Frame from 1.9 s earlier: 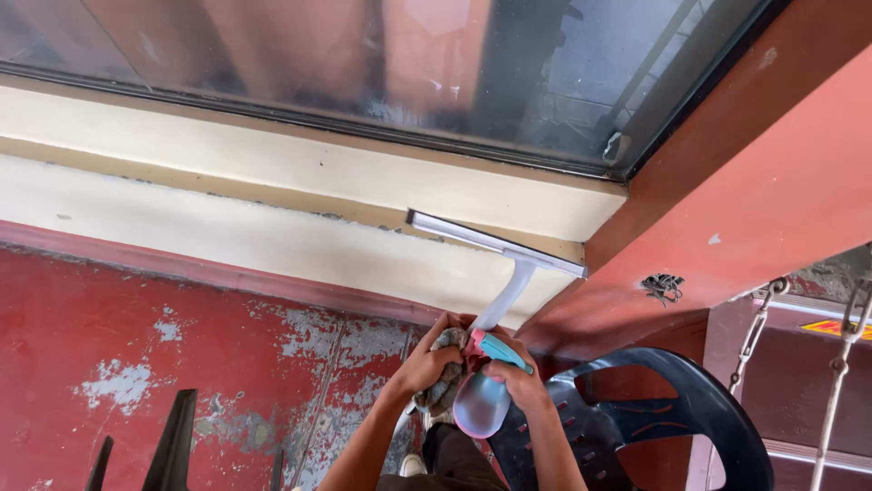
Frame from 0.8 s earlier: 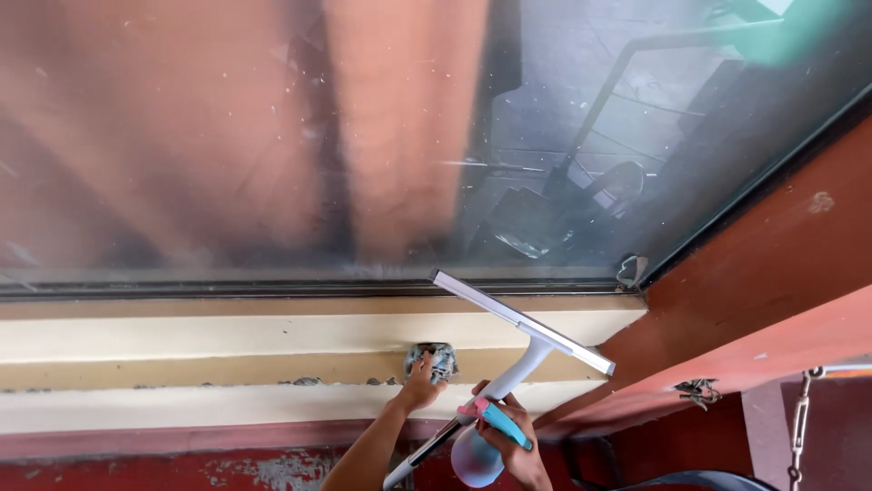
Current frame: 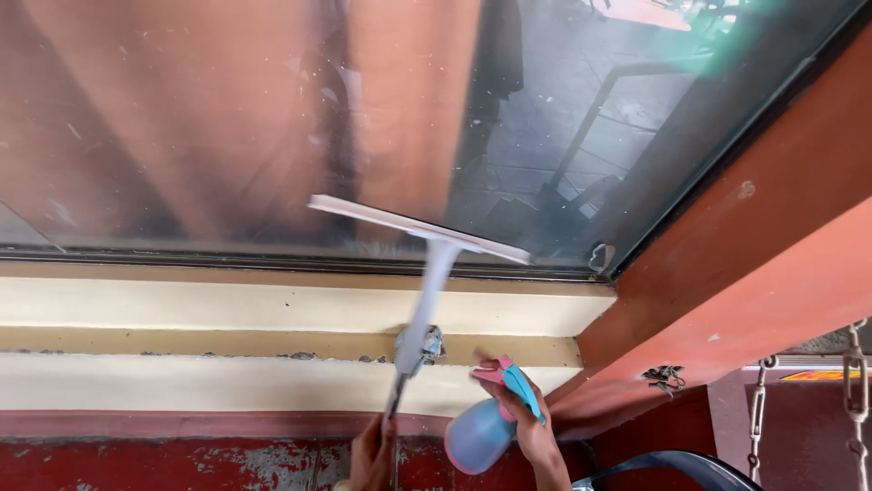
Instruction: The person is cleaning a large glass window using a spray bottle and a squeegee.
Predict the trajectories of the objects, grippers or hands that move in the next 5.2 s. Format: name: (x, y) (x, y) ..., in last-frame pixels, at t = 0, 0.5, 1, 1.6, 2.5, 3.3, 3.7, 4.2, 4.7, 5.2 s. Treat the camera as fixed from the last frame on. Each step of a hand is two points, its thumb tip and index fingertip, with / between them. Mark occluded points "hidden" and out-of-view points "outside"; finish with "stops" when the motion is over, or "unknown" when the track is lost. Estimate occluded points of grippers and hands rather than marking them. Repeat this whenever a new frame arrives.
white long-handled squeegee: (421, 321) (347, 318) (350, 318) (256, 361) (198, 401) (239, 375) (174, 392) (63, 420) (60, 408) outside
blue and pink spray bottle: (492, 420) (449, 441) (408, 444) (506, 454) (480, 360) (480, 315) (349, 296) (198, 288) (283, 328) (179, 342)
left hand: (389, 423)/(402, 415) (425, 484)/(394, 411) outside/(370, 435) (295, 450)/(300, 459) (256, 479)/outside (281, 467)/(283, 465) (233, 475)/outside outside outside outside
right hand: (497, 388)/(487, 365) (463, 400)/(453, 379) (410, 435)/(412, 426) (506, 438)/(512, 419) (483, 348)/(490, 312) (479, 309)/(477, 268) (342, 285)/(336, 263) (185, 273)/(157, 237) (273, 310)/(265, 278) (159, 320)/(138, 297)

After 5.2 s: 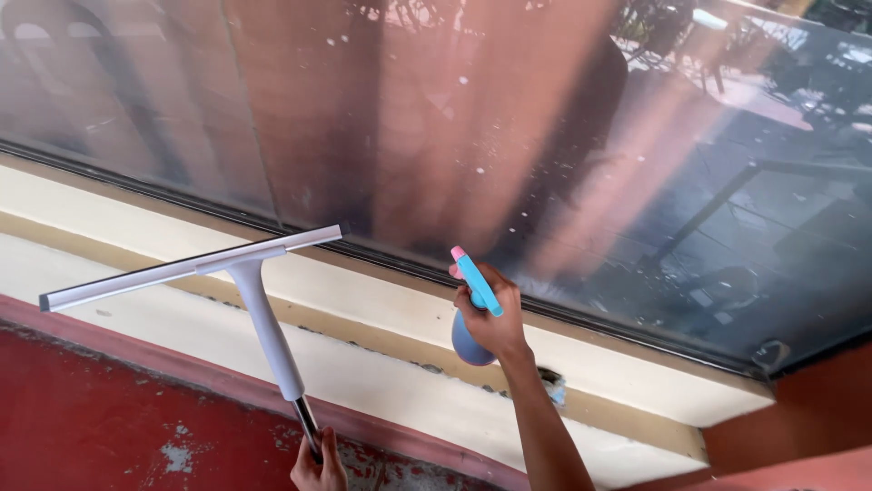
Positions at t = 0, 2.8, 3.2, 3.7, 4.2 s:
white long-handled squeegee: (275, 348) hidden hidden hidden (280, 298)
blue and pink spray bottle: (476, 316) (819, 293) (576, 240) (474, 215) (553, 226)
right hand: (460, 293)/(454, 270) (870, 255)/outside (586, 212)/(570, 173) (486, 190)/(476, 152) (579, 201)/(586, 170)

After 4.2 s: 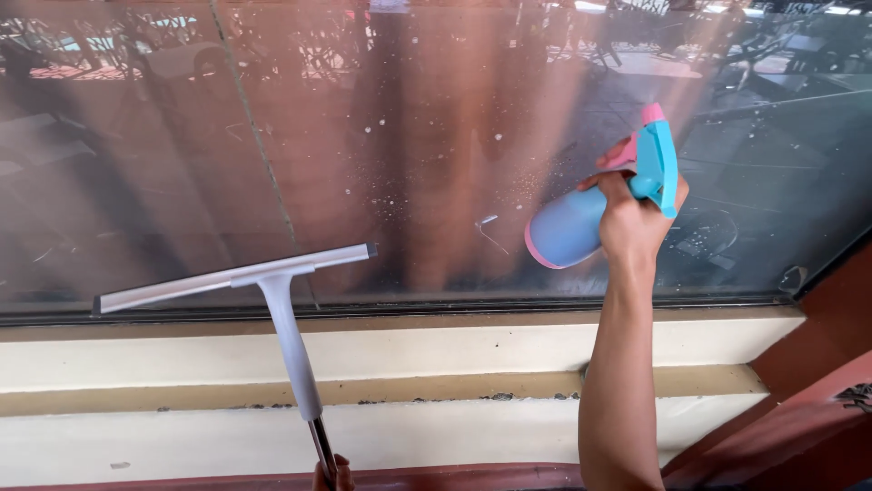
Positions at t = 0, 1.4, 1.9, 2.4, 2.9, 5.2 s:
white long-handled squeegee: (297, 364) (693, 34) hidden hidden hidden (539, 10)
blue and pink spray bottle: (591, 211) (713, 362) (751, 394) (719, 362) (663, 351) hidden
left hand: (343, 463)/(345, 459) (565, 193)/(552, 161) outside outside outside (397, 96)/(383, 88)
right hand: (606, 184)/(610, 156) (715, 340)/(702, 309) (754, 374)/(743, 331) (723, 346)/(711, 312) (666, 332)/(652, 300) unknown

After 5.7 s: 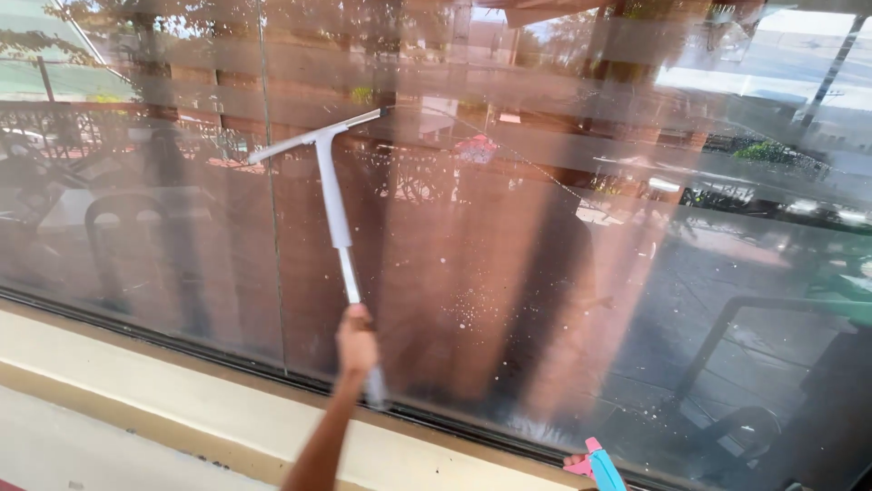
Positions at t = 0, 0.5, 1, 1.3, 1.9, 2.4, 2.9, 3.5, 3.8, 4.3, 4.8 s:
white long-handled squeegee: (335, 211) (538, 208) (870, 326) (654, 294) (313, 273) (479, 313) (792, 394) (506, 316) (404, 338) (386, 346) (366, 355)
blue and pink spray bottle: hidden hidden outside outside (661, 456) outside outside outside (654, 474) (633, 477) (596, 485)
left hand: (357, 310)/(365, 313) (618, 297)/(647, 306) (715, 368)/(698, 369) (530, 303)/(516, 294) (332, 364)/(343, 369) (557, 384)/(580, 395) (697, 459)/(676, 465) (413, 347)/(401, 340) (341, 409)/(335, 406) unknown

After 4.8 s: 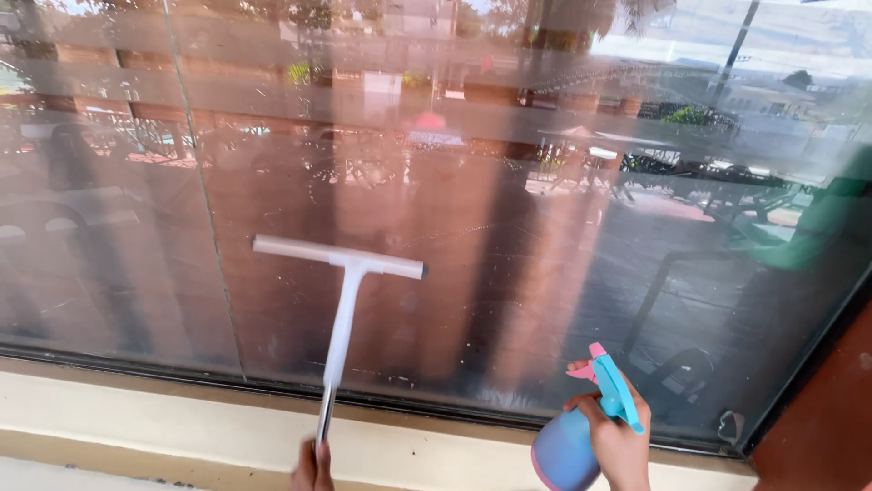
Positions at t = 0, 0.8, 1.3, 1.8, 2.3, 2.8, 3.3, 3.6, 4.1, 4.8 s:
white long-handled squeegee: (339, 341) (272, 94) (314, 309) (348, 367) (428, 109) (428, 236) (423, 390) (456, 290) (585, 118) (556, 273)
blue and pink spray bottle: (580, 432) (506, 341) (511, 361) (525, 381) (554, 389) (569, 405) (577, 421) (599, 426) (687, 442) (718, 458)
left hand: (320, 443)/(325, 444) (270, 231)/(261, 198) (309, 414)/(298, 391) (346, 458)/(335, 437) (420, 243)/(408, 212) (420, 350)/(412, 324) outside/(408, 477) (455, 409)/(444, 384) (560, 249)/(554, 223) (553, 387)/(543, 360)
right hand: (584, 409)/(579, 367) (508, 306)/(504, 281) (517, 334)/(513, 299) (532, 353)/(527, 318) (562, 362)/(558, 325) (576, 378)/(571, 338) (584, 393)/(578, 354) (606, 397)/(604, 354) (692, 410)/(687, 372) (723, 424)/(714, 384)

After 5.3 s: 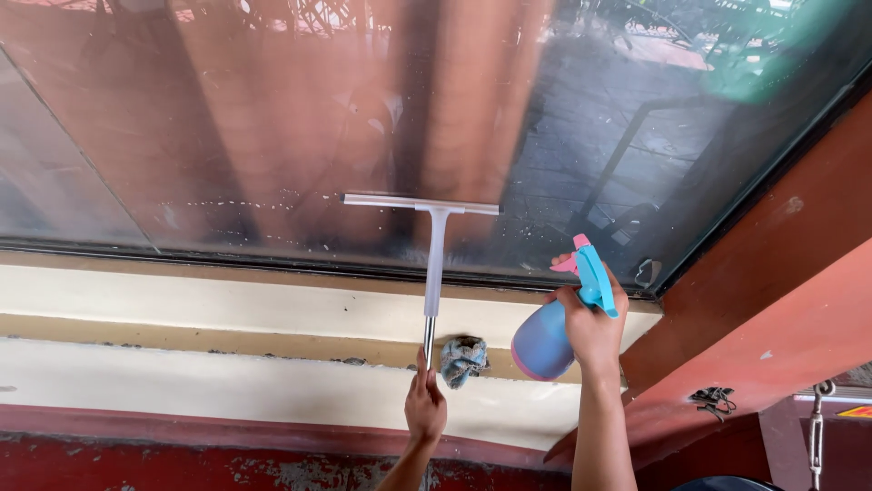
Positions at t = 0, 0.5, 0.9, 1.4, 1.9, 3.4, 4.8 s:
white long-handled squeegee: (435, 276) (478, 210) (585, 34) outside (556, 208) outside (527, 259)
blue and pink spray bottle: (557, 326) (565, 327) (617, 313) (701, 293) (713, 320) (843, 305) (689, 337)
left hand: (434, 376)/(420, 349) (465, 325)/(453, 297) (531, 205)/(526, 169) (580, 125)/(580, 83) (551, 318)/(539, 291) (728, 101)/(737, 56) (525, 372)/(510, 345)
right hand: (564, 297)/(563, 261) (573, 298)/(572, 265) (626, 286)/(626, 250) (709, 269)/(710, 228) (717, 291)/(720, 247) (859, 272)/(871, 231) (692, 314)/(689, 273)

